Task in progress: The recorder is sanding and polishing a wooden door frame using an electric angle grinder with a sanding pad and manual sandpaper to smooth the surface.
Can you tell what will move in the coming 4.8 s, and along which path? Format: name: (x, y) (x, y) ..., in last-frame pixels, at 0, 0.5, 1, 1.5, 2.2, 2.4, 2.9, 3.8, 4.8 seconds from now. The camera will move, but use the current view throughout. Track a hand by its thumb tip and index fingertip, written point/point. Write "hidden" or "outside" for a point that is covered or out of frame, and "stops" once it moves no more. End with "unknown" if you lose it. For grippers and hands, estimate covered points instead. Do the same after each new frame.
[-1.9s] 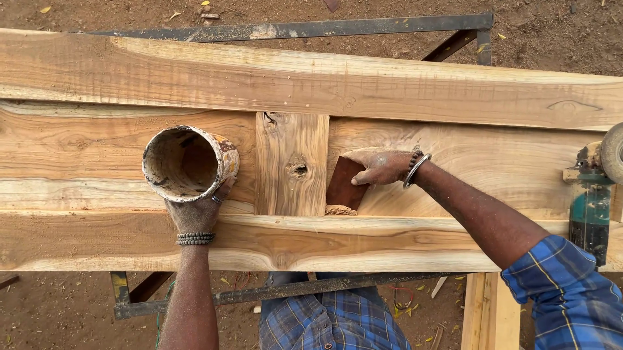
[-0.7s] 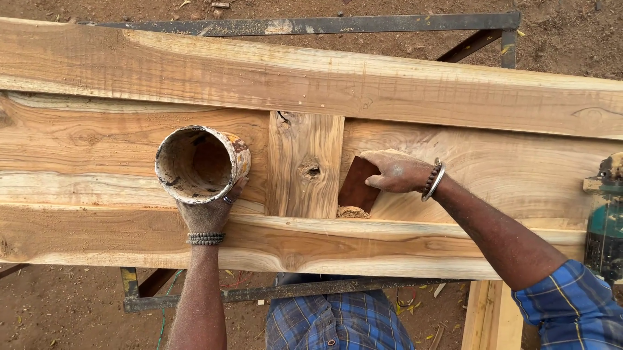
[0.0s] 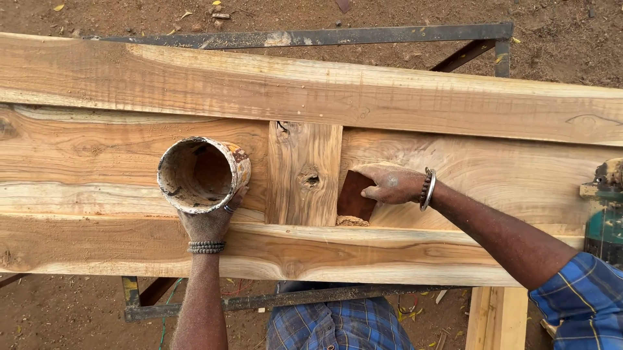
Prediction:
paint-stained tin can: (203, 175) (206, 173) (209, 172) (246, 194) (185, 188) (183, 189) (190, 188) (191, 181) (191, 181)
brown rectangular scraper: (356, 196) (362, 198) (380, 194) (278, 171) (413, 196) (386, 185) (371, 213) (494, 206) (347, 186)
left hand: (247, 192)/(190, 163) (249, 191)/(190, 163) (252, 191)/(197, 162) (274, 213)/(222, 162) (233, 204)/(184, 172) (232, 206)/(185, 173) (236, 205)/(186, 173) (218, 225)/(159, 223) (226, 221)/(187, 213)
right hand: (365, 194)/(359, 171) (370, 196)/(364, 174) (384, 186)/(374, 178) (302, 180)/(299, 166) (419, 199)/(446, 179) (402, 190)/(423, 167) (381, 218)/(383, 201) (490, 209)/(498, 194) (357, 199)/(344, 183)

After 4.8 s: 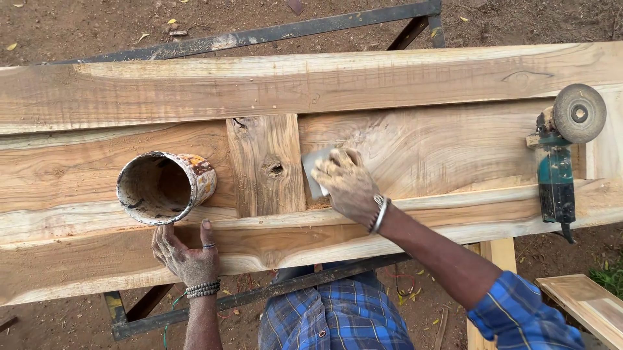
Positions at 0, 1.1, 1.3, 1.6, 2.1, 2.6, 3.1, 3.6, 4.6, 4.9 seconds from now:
brown rectangular scraper: (319, 172) (342, 178) (337, 180) (336, 181) (328, 159) (161, 150) (322, 124) (324, 167) (329, 180) (332, 166)
left hand: (208, 222)/(168, 219) (207, 217)/(169, 216) (207, 217)/(170, 217) (205, 218)/(171, 219) (206, 218)/(170, 218) (199, 227)/(154, 220) stops
right hand: (330, 182)/(316, 169) (350, 174)/(343, 148) (342, 177)/(335, 152) (341, 178)/(334, 153) (333, 155)/(325, 145) (172, 153)/(175, 131) (323, 122)/(329, 100) (330, 161)/(325, 141) (333, 174)/(325, 157) (336, 160)/(330, 150)

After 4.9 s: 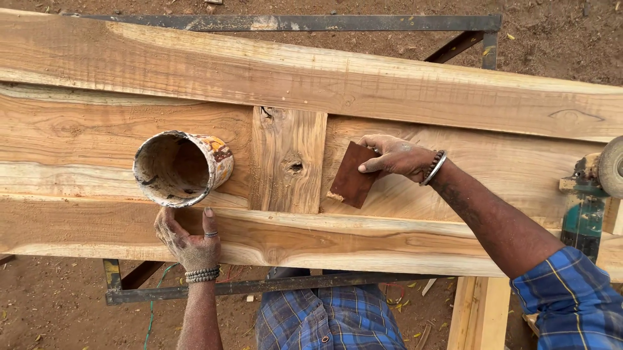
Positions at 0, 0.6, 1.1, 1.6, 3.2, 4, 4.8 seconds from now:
paint-stained tin can: (183, 168) (183, 168) (173, 179) (246, 282) (521, 285) (521, 285) hidden
brown rectangular scraper: (354, 175) (184, 147) (193, 169) (282, 254) hidden hidden hidden
teal angle grinder: (586, 212) (586, 212) (586, 212) (586, 212) (549, 182) outside hidden
left hand: (211, 209)/(169, 203) (201, 225)/(162, 206) (159, 188)/(147, 166) (229, 262)/(221, 224) unknown
right hand: (360, 170)/(354, 157) (199, 151)/(198, 124) (197, 182)/(214, 162) (274, 268)/(301, 244) (516, 200)/(555, 203) outside/(386, 349) unknown

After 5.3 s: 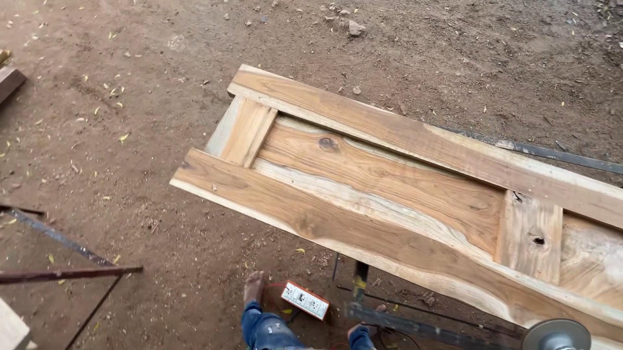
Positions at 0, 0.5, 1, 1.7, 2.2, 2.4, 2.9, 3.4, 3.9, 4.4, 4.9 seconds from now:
teal angle grinder: hidden (417, 301) (301, 215) (324, 189) (245, 168) (207, 164) (214, 167) (256, 180) (185, 162) (235, 156) (324, 188)
wooden panel door: (530, 236) (530, 236) (512, 208) (507, 174) stops

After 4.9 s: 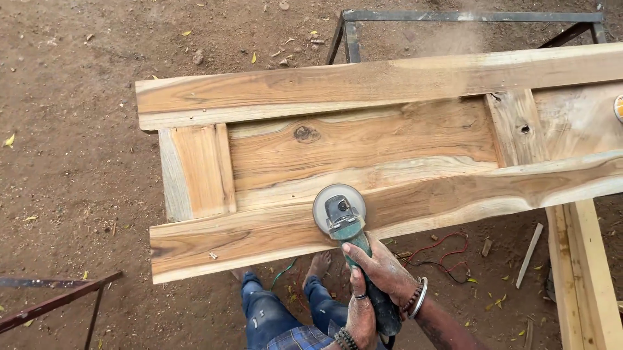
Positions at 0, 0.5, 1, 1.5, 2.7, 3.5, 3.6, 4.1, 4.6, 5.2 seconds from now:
teal angle grinder: (354, 242) (440, 231) (279, 265) (251, 290) (423, 211) (275, 262) (306, 256) (426, 222) (494, 217) (487, 196)
left hand: (356, 302)/(392, 308) (433, 243)/(451, 274) (281, 288)/(310, 289) (256, 319)/(296, 313) unknown
right hand: (346, 247)/(346, 246) (441, 224)/(432, 225) (269, 273)/(271, 268) (232, 308)/(243, 292) (384, 218)/(378, 220) (264, 272)/(270, 260) (295, 264)/(298, 254) (424, 226)/(418, 229) (497, 215)/(482, 216) (501, 194)/(478, 195)

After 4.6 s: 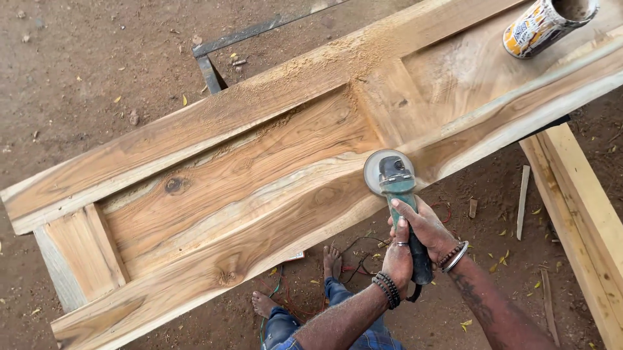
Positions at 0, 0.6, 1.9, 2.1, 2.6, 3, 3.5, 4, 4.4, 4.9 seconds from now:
teal angle grinder: (402, 202) (389, 183) (298, 270) (380, 224) (421, 189) (355, 224) (253, 291) (159, 338) (254, 293) (349, 263)
left hand: (400, 220)/(423, 235) (387, 198)/(393, 223) (291, 292)/(321, 303) (372, 238)/(390, 262) (418, 201)/(419, 223) (353, 240)/(368, 255) (252, 315)/(282, 324) outside (254, 323)/(292, 312) (349, 291)/(388, 300)
right hand: (395, 201)/(394, 204) (390, 180)/(382, 184) (291, 280)/(292, 264) (381, 223)/(370, 220) (430, 181)/(410, 189) (356, 220)/(345, 226) (242, 298)/(245, 295) outside/(162, 337) (236, 312)/(248, 297) (338, 271)/(344, 266)

